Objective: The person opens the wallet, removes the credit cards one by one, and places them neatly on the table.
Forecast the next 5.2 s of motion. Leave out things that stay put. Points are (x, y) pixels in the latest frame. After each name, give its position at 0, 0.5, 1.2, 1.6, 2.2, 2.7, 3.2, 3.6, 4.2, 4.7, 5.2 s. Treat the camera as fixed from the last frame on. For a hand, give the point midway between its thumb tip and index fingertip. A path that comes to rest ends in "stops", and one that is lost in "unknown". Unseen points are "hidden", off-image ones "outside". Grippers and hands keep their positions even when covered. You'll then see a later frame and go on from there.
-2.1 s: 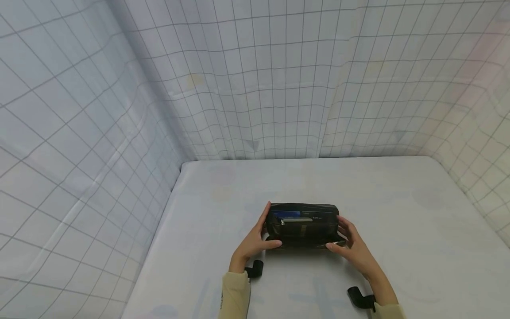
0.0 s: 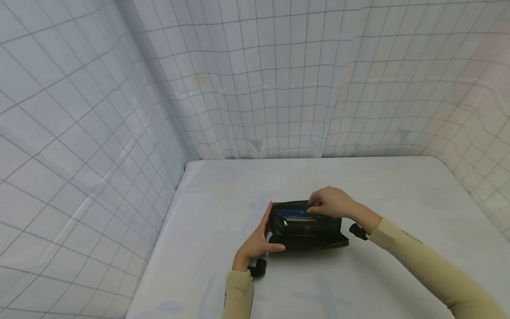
right hand: (300, 209) (296, 207) (293, 209) (292, 209) (292, 209) (292, 210) (291, 211) (291, 211) (291, 208) stops

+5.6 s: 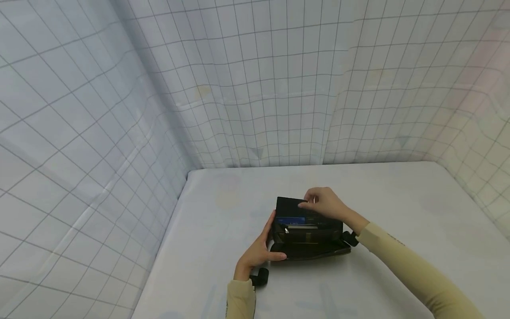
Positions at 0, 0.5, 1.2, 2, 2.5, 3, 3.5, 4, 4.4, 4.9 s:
black card: (292, 208) (293, 202) (315, 186) (346, 201) (356, 205) (360, 211) stops
right hand: (294, 206) (295, 202) (316, 185) (345, 195) (355, 198) (359, 205) (361, 207) stops

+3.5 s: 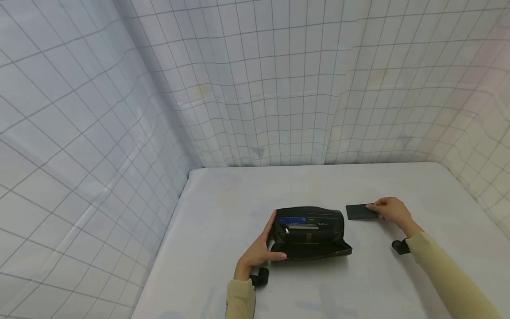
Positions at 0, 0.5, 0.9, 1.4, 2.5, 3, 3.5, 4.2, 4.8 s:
right hand: (363, 208) (362, 210) (362, 211) (363, 211) (362, 212) (362, 212) (355, 202) (320, 209) (307, 217)

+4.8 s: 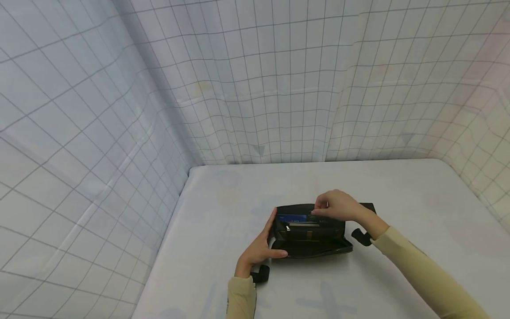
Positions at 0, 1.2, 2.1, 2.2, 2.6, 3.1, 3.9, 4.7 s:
right hand: (307, 214) (321, 216) (321, 214) (320, 214) (320, 213) (323, 216) stops

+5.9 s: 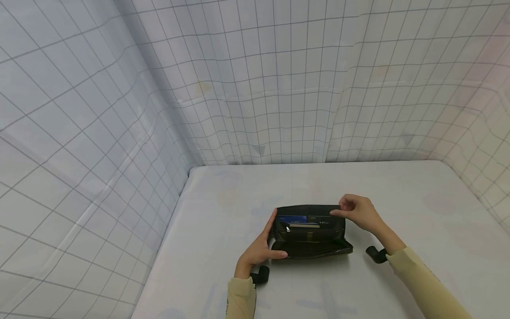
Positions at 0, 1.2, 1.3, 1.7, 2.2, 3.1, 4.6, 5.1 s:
black card: (324, 211) (325, 205) (325, 204) (330, 200) (344, 192) (381, 195) (396, 207) (395, 209)
right hand: (328, 212) (329, 203) (329, 203) (333, 198) (347, 191) (383, 192) (397, 204) (399, 206)

